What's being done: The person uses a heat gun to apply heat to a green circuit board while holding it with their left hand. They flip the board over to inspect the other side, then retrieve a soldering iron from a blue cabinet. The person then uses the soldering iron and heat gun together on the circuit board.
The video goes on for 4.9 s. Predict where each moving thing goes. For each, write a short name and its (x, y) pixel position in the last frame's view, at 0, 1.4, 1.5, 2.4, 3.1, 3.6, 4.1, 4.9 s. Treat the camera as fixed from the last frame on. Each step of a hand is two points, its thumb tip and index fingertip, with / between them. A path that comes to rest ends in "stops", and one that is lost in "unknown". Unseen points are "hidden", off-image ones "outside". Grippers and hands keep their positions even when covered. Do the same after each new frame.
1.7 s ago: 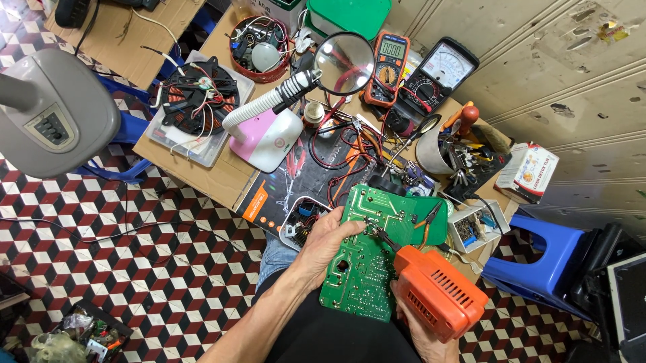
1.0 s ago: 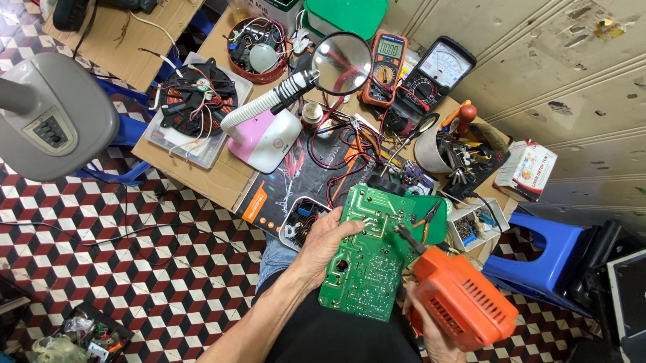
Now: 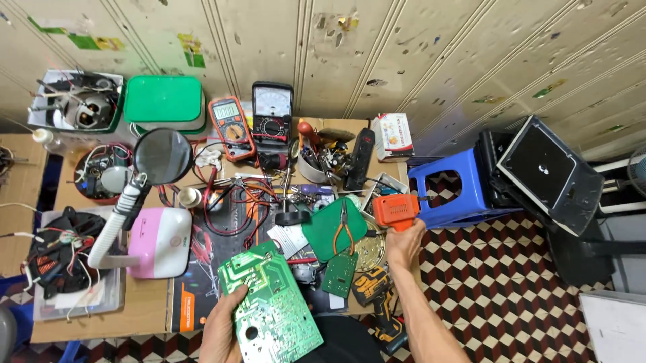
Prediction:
large green and brown circuit board: (268, 306) (246, 282) (251, 283) (227, 288) (207, 297) (186, 294) (184, 293) (187, 289)
orange soldering gun: (397, 210) (380, 220) stops
left hand: (244, 289)/(254, 277) (228, 271)/(229, 258) (235, 266)/(230, 258) (191, 289)/(207, 280) (187, 292)/(192, 295) (156, 284)/(170, 286) (149, 285)/(164, 285) (148, 292)/(163, 298)
right hand: (390, 229)/(413, 221) (251, 340)/(267, 277) (253, 333)/(265, 283) (290, 303)/(268, 295) (238, 327)/(251, 309) (231, 323)/(228, 314) (235, 320)/(235, 307) (229, 313)/(231, 306)

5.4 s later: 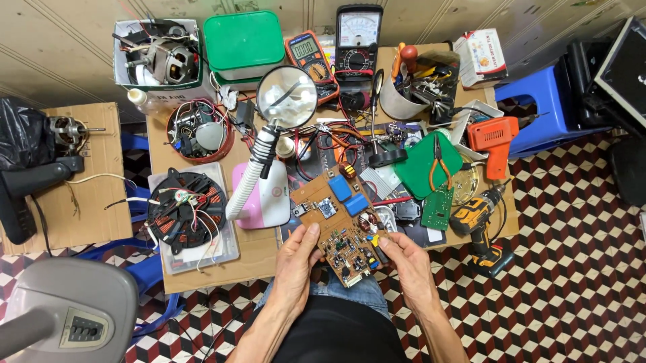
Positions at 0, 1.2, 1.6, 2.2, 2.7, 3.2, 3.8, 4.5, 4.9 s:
left hand: (315, 228)/(326, 225) (304, 228)/(310, 224) (303, 229)/(309, 225) (302, 230)/(308, 227) (298, 228)/(306, 220) (316, 206)/(326, 199) (307, 187)/(368, 186) (314, 185)/(374, 190) (312, 190)/(371, 193)
right hand: (383, 241)/(374, 240) (389, 249)/(384, 226) (387, 251)/(383, 226) (385, 249)/(383, 226) (378, 257)/(381, 229) (360, 267)/(368, 240) (326, 290)/(325, 282) (319, 298)/(317, 286) (314, 295)/(317, 281)

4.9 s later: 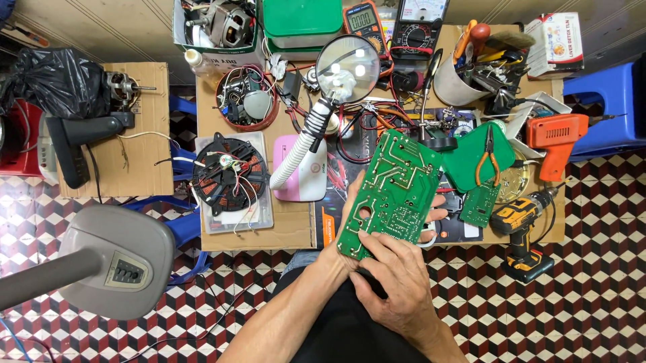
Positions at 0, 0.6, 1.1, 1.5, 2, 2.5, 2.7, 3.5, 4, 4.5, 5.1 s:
large green and brown circuit board: (391, 198) (381, 196) (381, 202) (383, 206) (390, 198) (381, 179) (390, 185) (387, 190) (388, 191) (400, 189) (419, 186)
left hand: (363, 167)/(428, 178) (354, 167)/(419, 175) (352, 167)/(412, 173) (360, 165)/(422, 176) (361, 171)/(421, 177) (393, 181)/(356, 159) (372, 174)/(356, 156) (375, 171)/(402, 174) (370, 174)/(416, 165) (371, 167)/(395, 168) (392, 229)/(401, 213)
right hand: (355, 272)/(363, 260) (354, 261)/(364, 253) (406, 238)/(426, 212) (424, 233)/(444, 213) (366, 262)/(376, 229) (395, 244)/(395, 221) (415, 241)/(406, 220) (390, 250)/(406, 221) (421, 231)/(411, 218) (422, 227)/(409, 211) (438, 229)/(429, 211)

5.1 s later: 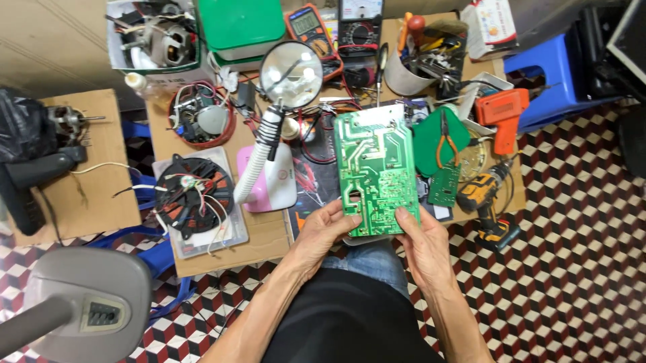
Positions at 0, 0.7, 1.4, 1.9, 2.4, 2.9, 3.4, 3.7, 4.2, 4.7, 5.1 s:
large green and brown circuit board: (378, 172) (393, 166) (393, 173) (388, 171) (378, 181) (375, 189) (373, 194) (377, 191) (405, 202) (408, 195) (409, 196)
left hand: (359, 218)/(366, 201) (394, 179)/(391, 167) (404, 190)/(399, 177) (401, 185)/(398, 171) (392, 198)/(384, 181) (386, 207)/(381, 189) (382, 211)/(374, 195) (377, 210)/(373, 200) (362, 210)/(357, 192) (373, 211)/(371, 196) (375, 213)/(368, 195)
right hand: (401, 210)/(391, 195) (433, 191)/(414, 186) (446, 152)/(414, 160) (430, 157)/(408, 155) (422, 167)/(400, 163) (418, 175)/(397, 172) (417, 181)/(396, 178) (420, 176)/(398, 175) (422, 159)/(410, 162) (416, 147)/(412, 147) (418, 148)/(414, 147)

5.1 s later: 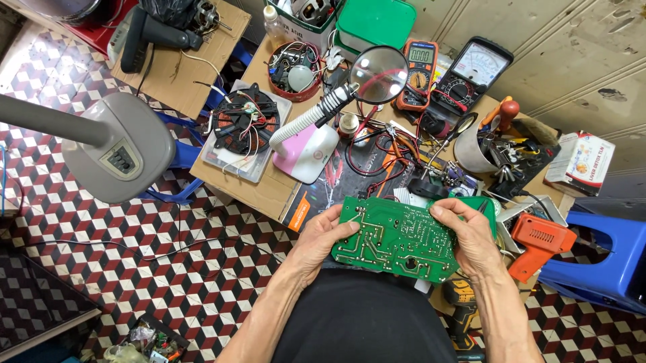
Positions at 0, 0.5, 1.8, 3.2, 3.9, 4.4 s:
large green and brown circuit board: (397, 239) (392, 241) (387, 241) (369, 232) (369, 219) (369, 215)
left hand: (357, 225)/(364, 209) (351, 216)/(360, 211) (343, 216)/(353, 216) (322, 240)/(326, 236) (329, 223)/(331, 220) (332, 230)/(331, 222)
right hand: (436, 209)/(435, 207) (431, 213)/(429, 211) (426, 215)/(423, 212) (392, 259)/(391, 253) (386, 236)/(384, 247) (386, 229)/(385, 235)

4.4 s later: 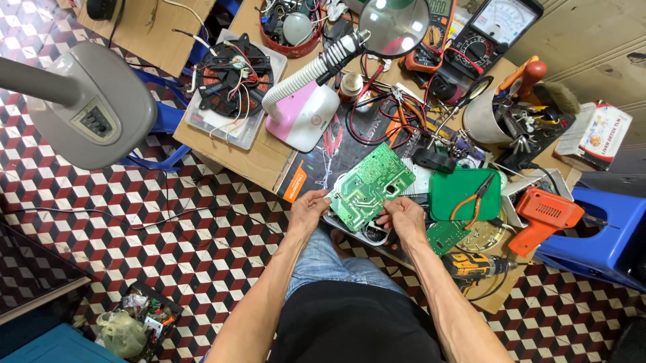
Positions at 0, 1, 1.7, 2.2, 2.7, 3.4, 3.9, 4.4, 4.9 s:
large green and brown circuit board: (370, 187) (377, 208) (376, 223) (381, 261) (381, 261) (381, 261) hidden hidden hidden
left hand: (329, 201)/(328, 193) (352, 217)/(333, 187) (309, 225)/(317, 213) (265, 288)/(272, 276) (276, 337)/(325, 303) (217, 335)/(225, 317) outside outside outside
right hand: (386, 201)/(385, 208) (377, 231)/(414, 198) (365, 246)/(376, 216) (308, 277)/(312, 276) (326, 278)/(327, 246) outside outside outside outside

